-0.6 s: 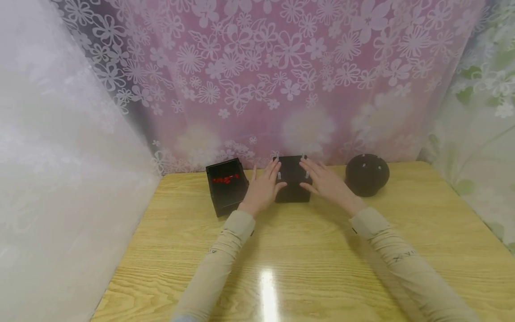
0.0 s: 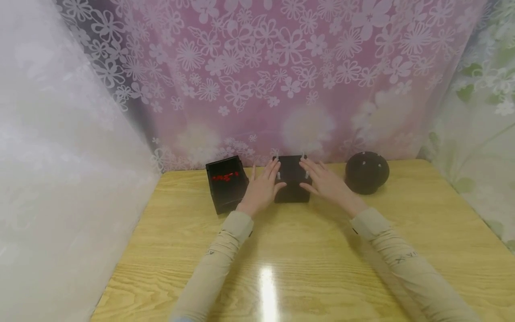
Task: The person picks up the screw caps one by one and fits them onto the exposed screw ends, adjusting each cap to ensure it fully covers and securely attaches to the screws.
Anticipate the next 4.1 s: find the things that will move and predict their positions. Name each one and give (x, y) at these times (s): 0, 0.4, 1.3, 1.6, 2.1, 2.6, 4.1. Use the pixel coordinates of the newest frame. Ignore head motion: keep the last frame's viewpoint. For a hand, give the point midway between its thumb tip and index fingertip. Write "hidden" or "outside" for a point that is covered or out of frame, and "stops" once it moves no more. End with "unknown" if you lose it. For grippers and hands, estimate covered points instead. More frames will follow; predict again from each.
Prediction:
black cube with four screws: (291, 179) (291, 181) (291, 184) (291, 185) (290, 188) (290, 191) (289, 199)
left hand: (289, 172) (288, 174) (287, 177) (287, 179) (286, 182) (286, 184) (284, 193)
right hand: (306, 174) (306, 176) (305, 179) (305, 181) (304, 184) (305, 187) (304, 196)

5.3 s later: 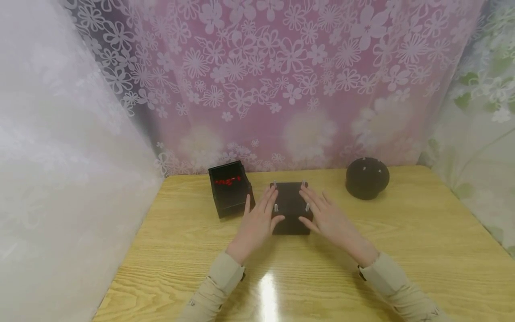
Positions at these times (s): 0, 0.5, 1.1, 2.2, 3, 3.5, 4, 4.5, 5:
left hand: (286, 203) (286, 205) (285, 209) (285, 210) (285, 210) (282, 211) (248, 184) (242, 169) (241, 169)

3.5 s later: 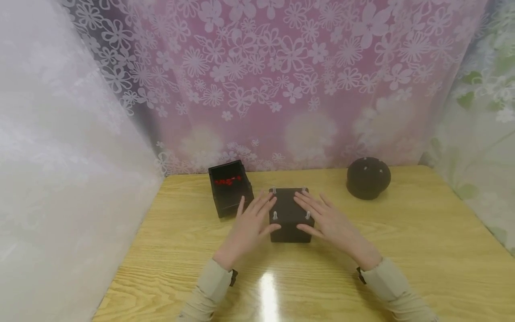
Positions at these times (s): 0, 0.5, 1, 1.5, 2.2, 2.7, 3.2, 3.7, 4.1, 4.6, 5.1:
red screw cap: hidden hidden hidden hidden hidden hidden hidden (235, 182) (237, 183) (245, 185) (255, 185)
left hand: (283, 211) (248, 184) (242, 169) (241, 169) (237, 179) (237, 181) (237, 182) (240, 184) (243, 184) (252, 183) (262, 182)

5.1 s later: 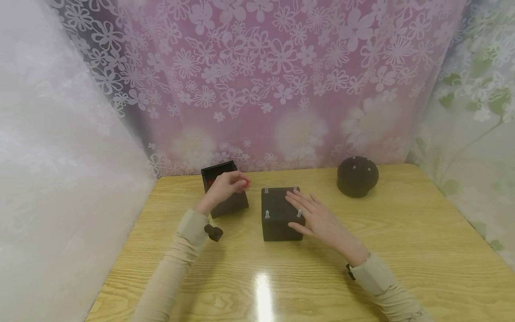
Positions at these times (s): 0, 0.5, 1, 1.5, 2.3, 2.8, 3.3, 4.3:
red screw cap: (247, 184) (253, 182) (260, 184) (265, 185) stops
left hand: (254, 182) (259, 180) (265, 183) (270, 183) (273, 183) (272, 185) (258, 177) (233, 162)

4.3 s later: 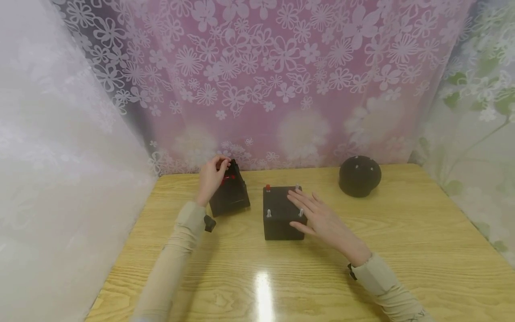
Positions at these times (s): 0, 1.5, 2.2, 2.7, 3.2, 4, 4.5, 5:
red screw cap: hidden hidden (230, 179) (231, 180) (232, 182) (243, 181) (258, 175) (272, 170)
left hand: (235, 161) (231, 181) (235, 184) (238, 182) (239, 181) (250, 179) (263, 172) (279, 166)

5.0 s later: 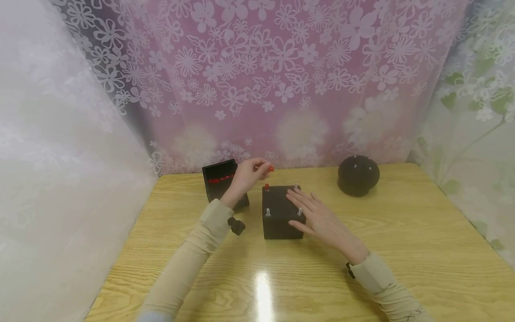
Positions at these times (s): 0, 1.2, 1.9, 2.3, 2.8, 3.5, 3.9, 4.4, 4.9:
red screw cap: (271, 169) (296, 180) (297, 184) stops
left hand: (277, 166) (303, 177) (305, 183) (305, 181) (279, 161) (242, 159) (235, 163) (237, 170) (235, 173)

